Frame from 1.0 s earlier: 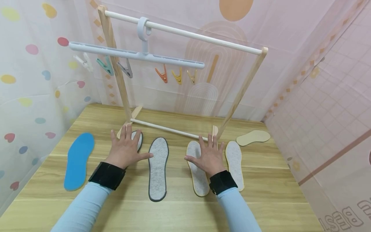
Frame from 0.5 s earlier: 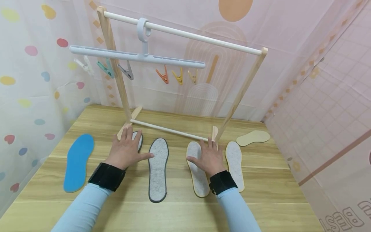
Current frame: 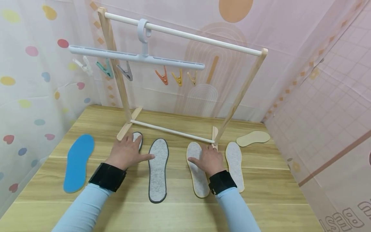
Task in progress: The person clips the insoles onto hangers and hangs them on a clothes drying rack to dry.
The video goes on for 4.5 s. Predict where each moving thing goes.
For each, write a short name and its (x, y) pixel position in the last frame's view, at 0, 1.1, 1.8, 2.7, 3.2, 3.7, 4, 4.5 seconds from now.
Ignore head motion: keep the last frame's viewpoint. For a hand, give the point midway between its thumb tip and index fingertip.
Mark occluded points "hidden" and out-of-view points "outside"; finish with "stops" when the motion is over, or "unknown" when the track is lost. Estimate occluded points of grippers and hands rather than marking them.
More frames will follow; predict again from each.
left hand: (140, 146) (141, 155) (144, 160) stops
right hand: (187, 153) (189, 162) (188, 163) (187, 161) (187, 163) (188, 159) stops

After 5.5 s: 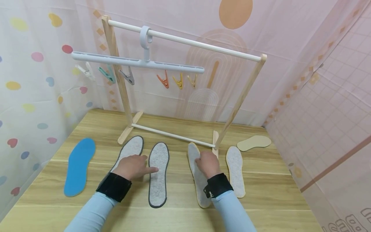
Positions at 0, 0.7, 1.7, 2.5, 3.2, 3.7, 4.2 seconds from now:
gray insole with yellow backing: (198, 175) (198, 170) (195, 160) (196, 154) (196, 152) (198, 149) (198, 148)
left hand: (144, 164) (142, 162) (134, 150) (122, 129) (114, 117) (109, 110) (103, 102)
right hand: (189, 160) (189, 155) (190, 149) (191, 147) (192, 144) stops

